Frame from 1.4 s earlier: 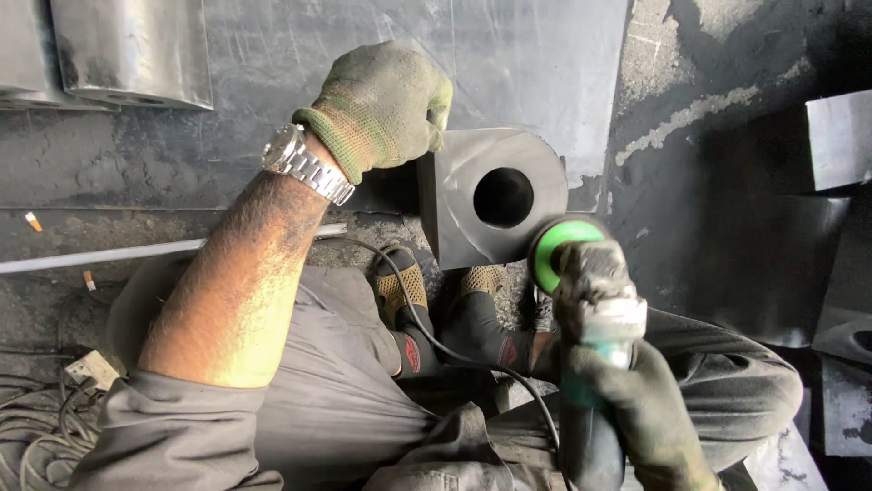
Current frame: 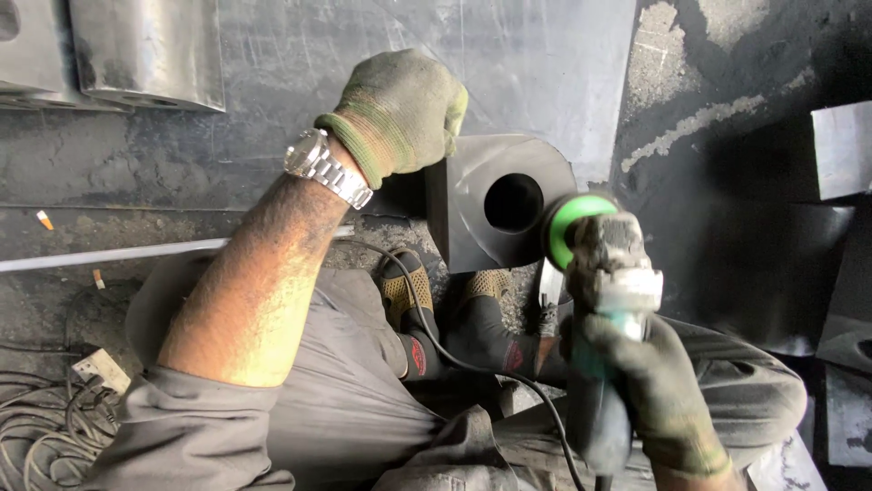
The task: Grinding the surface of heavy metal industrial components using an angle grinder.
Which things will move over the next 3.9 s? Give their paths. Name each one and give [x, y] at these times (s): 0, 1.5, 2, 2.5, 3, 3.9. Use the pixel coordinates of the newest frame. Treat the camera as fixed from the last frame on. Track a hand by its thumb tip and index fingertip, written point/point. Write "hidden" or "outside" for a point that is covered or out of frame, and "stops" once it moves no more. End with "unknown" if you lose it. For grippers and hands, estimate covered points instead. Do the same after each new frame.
angle grinder with green disc: [610, 303] [563, 308] [569, 311] [565, 305] [568, 290] [550, 325]
left hand: [443, 134]/[441, 135] [444, 122]/[442, 125] [443, 119]/[445, 132] [450, 128]/[452, 133] [446, 117]/[450, 133] [452, 119]/[453, 133]
right hand: [593, 340]/[584, 325] [549, 358]/[552, 331] [553, 355]/[553, 333] [549, 356]/[545, 330] [558, 339]/[555, 322] [533, 370]/[533, 335]

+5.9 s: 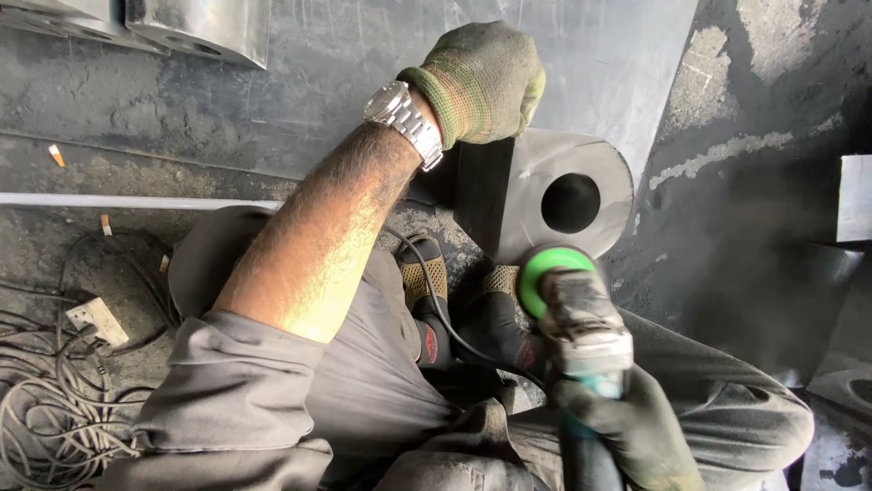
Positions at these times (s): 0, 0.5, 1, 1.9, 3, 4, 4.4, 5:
angle grinder with green disc: [590, 352] [599, 346] [621, 336] [528, 362] [524, 340] [503, 351] [507, 345] [534, 345]
left hand: [512, 104]/[513, 115] [509, 107]/[511, 116] [509, 107]/[511, 117] [505, 120]/[508, 124] stops
right hand: [577, 405]/[575, 371] [574, 387]/[576, 355] [607, 383]/[601, 354] [522, 401]/[512, 360] [515, 375]/[503, 343] [500, 393]/[486, 334] [496, 386]/[487, 326] [521, 386]/[510, 347]

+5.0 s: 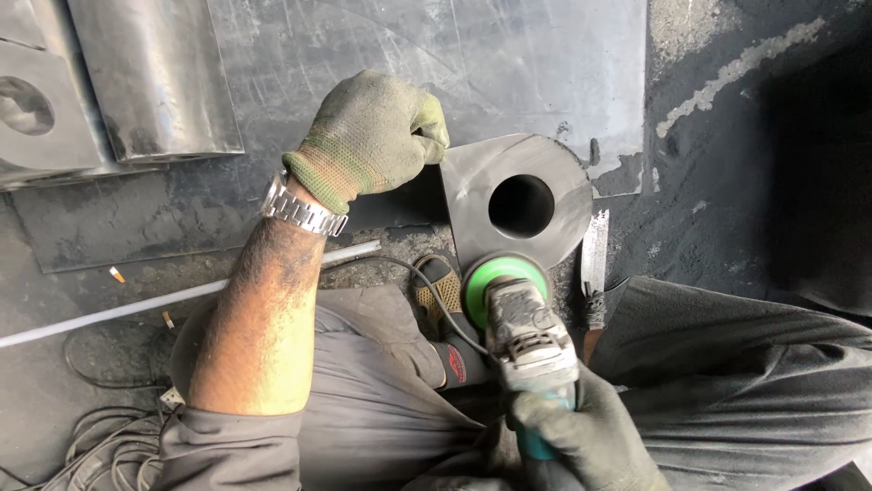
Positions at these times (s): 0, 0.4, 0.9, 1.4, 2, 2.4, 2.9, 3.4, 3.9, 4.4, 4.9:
angle grinder with green disc: [535, 363] [529, 364] [515, 379] [514, 375] [505, 344] [520, 351] [636, 366] [564, 343] [599, 343] [700, 339] [553, 372]
rounded metal block with bore hole: [516, 205] [516, 203] [515, 207] [515, 206] [514, 206] [516, 206] [514, 205] [511, 208] [513, 210] [510, 206] [490, 204]
left hand: [434, 148]/[435, 144] [434, 149]/[434, 142] [432, 148]/[435, 145] [432, 147]/[436, 144] [433, 146]/[434, 147] [433, 146]/[437, 147] [430, 137]/[435, 146] [433, 136]/[441, 143] [439, 135]/[444, 143] [494, 182]/[443, 185] [485, 191]/[477, 97]
right hand: [520, 414]/[516, 366] [520, 420]/[512, 368] [508, 424]/[505, 378] [508, 423]/[500, 372] [489, 384]/[490, 348] [508, 396]/[510, 356] [630, 414]/[623, 381] [555, 382]/[551, 354] [594, 388]/[590, 360] [705, 379]/[684, 352] [536, 419]/[537, 381]

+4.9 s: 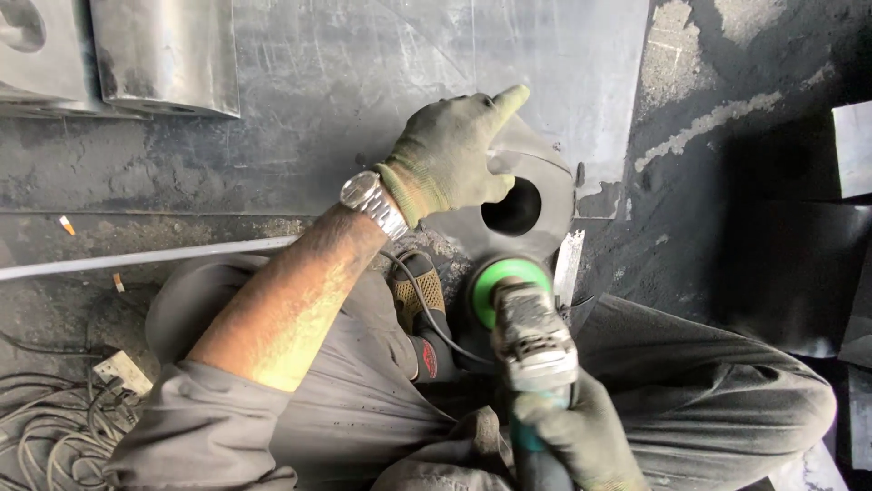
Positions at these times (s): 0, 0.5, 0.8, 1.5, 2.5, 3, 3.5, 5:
angle grinder with green disc: [540, 366] [561, 362] [529, 374] [579, 357] [587, 333] [592, 351] [594, 362] [546, 363]
left hand: [504, 184]/[513, 92] [510, 183]/[507, 116] [509, 183]/[512, 105] [522, 178]/[520, 100] [526, 146]/[513, 124] [519, 145]/[510, 117] [516, 146]/[512, 115] [500, 186]/[546, 122]
right hand: [522, 408]/[521, 374] [548, 404]/[544, 371] [529, 428]/[520, 381] [569, 399]/[561, 369] [593, 386]/[582, 357] [593, 403]/[588, 368] [593, 416]/[586, 380] [532, 408]/[528, 367]

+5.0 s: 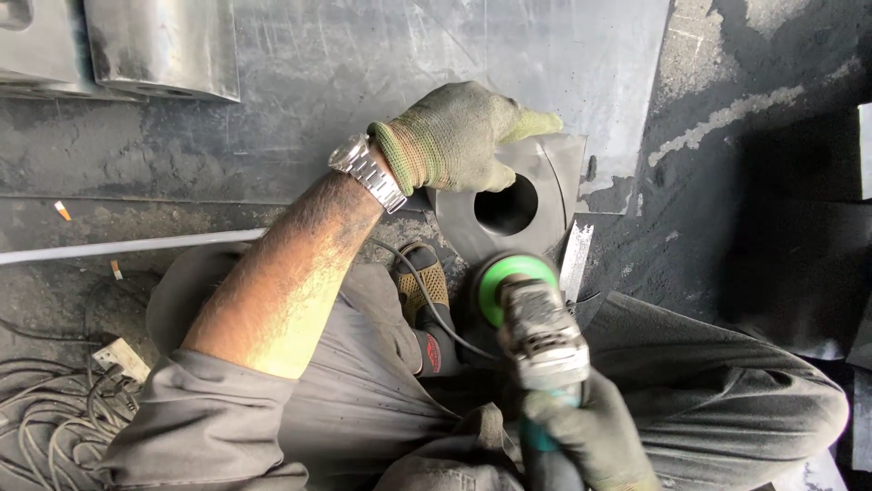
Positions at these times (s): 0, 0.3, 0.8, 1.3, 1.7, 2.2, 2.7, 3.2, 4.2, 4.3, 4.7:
angle grinder with green disc: [550, 363] [554, 362] [553, 366] [524, 365] [531, 354] [504, 334] [511, 316] [514, 309] [548, 314] [556, 319] [537, 284]
rounded metal block with bore hole: [508, 202] [506, 203] [508, 198] [508, 199] [512, 198] [511, 197] [515, 192] [517, 190] [526, 189] stops
left hand: [507, 183]/[555, 118] [503, 180]/[553, 122] [510, 182]/[553, 117] [465, 176]/[490, 112] [468, 176]/[489, 114] [464, 166]/[486, 115] [470, 155]/[489, 113] [467, 137]/[488, 114] [472, 125]/[492, 110] stops
right hand: [537, 409]/[532, 367] [544, 408]/[535, 367] [546, 411]/[537, 368] [521, 408]/[515, 370] [524, 396]/[518, 355] [494, 379]/[489, 341] [504, 367]/[504, 338] [507, 362]/[506, 332] [550, 367]/[548, 327] [557, 374]/[552, 333] [537, 338]/[530, 307]

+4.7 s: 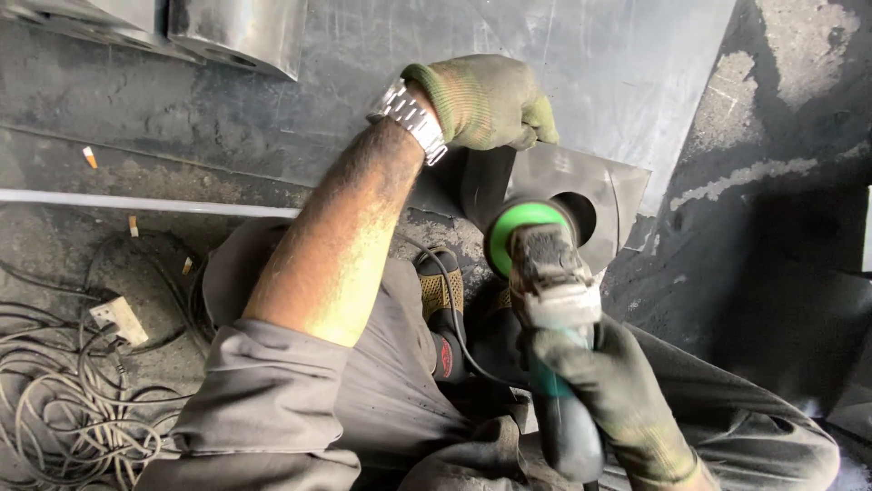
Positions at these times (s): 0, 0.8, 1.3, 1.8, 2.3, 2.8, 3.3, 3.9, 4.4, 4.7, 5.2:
angle grinder with green disc: [557, 307] [615, 390] [634, 379] [623, 359] [535, 311] [610, 360] [584, 356] [617, 363] [666, 374] [629, 401] [619, 386]
rounded metal block with bore hole: [560, 213] [538, 196] [531, 216] stops
left hand: [524, 145]/[543, 137] [530, 176]/[540, 90] [554, 259]/[544, 257] [596, 459]/[586, 451] [540, 414]/[539, 414] [600, 454]/[598, 443] [596, 465]/[596, 445] [596, 468]/[600, 442] [614, 486]/[615, 454] outside/[612, 464] outside/[593, 461]
right hand: [554, 358]/[545, 328] [603, 431]/[596, 400] [636, 423]/[611, 385] [626, 388]/[602, 361] [537, 357]/[529, 321] [614, 399]/[603, 371] [592, 397]/[584, 365] [604, 404]/[594, 372] [654, 411]/[642, 378] [633, 455]/[623, 408] [622, 435]/[602, 384]

